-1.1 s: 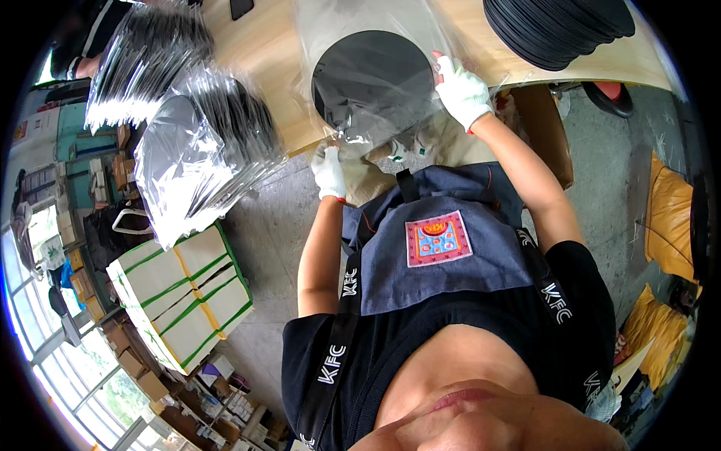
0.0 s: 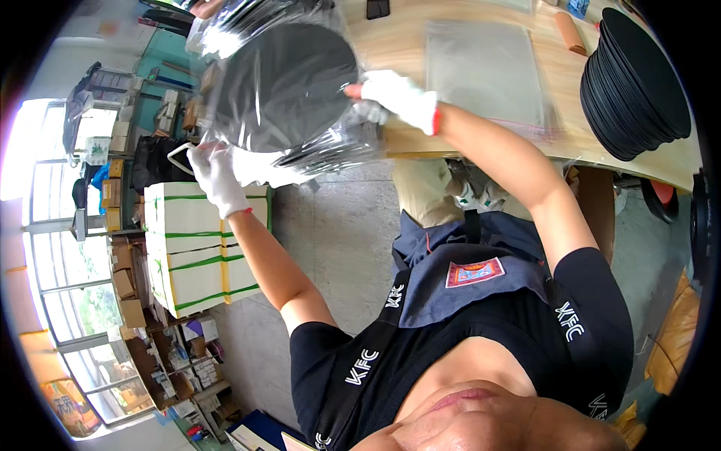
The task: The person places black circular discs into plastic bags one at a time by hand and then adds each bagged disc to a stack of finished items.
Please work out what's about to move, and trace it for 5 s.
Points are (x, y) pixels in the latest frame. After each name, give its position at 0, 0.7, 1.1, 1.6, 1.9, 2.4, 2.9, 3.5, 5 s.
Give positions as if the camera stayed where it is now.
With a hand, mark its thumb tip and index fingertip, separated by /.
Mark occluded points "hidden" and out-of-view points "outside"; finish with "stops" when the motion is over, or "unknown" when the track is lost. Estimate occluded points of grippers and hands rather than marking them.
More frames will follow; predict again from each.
black disc in clear plastic bag: (284, 88) (299, 101) stops
black circular disc: (648, 70) hidden hidden hidden hidden hidden (576, 73) (534, 125) (525, 124)
left hand: (229, 138)/(219, 129) (279, 134)/(267, 115) (266, 130)/(245, 112) (478, 147)/(482, 117) (465, 125)/(471, 98) (532, 109)/(535, 81) (518, 83)/(515, 64) (481, 99)/(470, 80) (472, 164)/(482, 149)
right hand: (364, 92)/(367, 100) (636, 69)/(644, 59) (642, 71)/(642, 62) (653, 67)/(650, 70) (651, 67)/(647, 58) (661, 87)/(651, 62) (612, 140)/(639, 107) (576, 153)/(574, 140) (542, 171)/(547, 158)

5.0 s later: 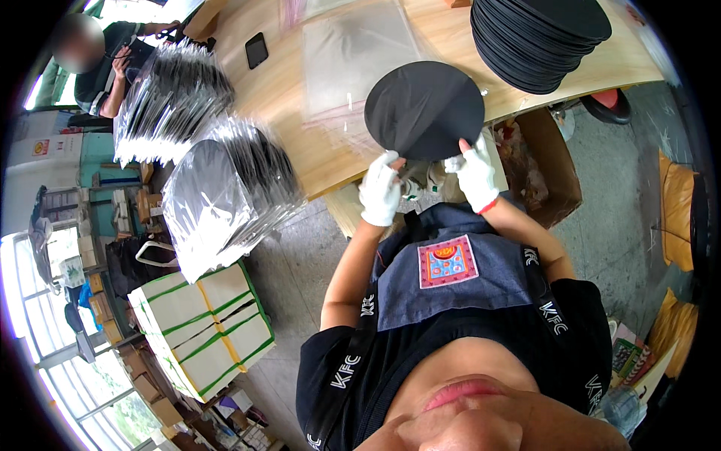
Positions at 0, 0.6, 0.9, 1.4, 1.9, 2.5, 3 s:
black circular disc: (425, 110) (404, 106) (385, 98) (385, 102) (387, 103) (386, 114) (391, 137)
clear plastic bag: (366, 73) (376, 87) (373, 112) (377, 128) (383, 119) (387, 107) (387, 120)
left hand: (389, 173)/(391, 156) (409, 191)/(413, 185) (390, 193)/(393, 186) (377, 203)/(384, 198) (362, 204)/(356, 198) (368, 196)/(368, 188) (350, 191)/(356, 192)
right hand: (464, 146)/(464, 130) (448, 156)/(439, 149) (420, 182)/(411, 182) (388, 204)/(389, 197) (584, 169)/(589, 168) (459, 136)/(456, 129) (484, 115)/(483, 103)

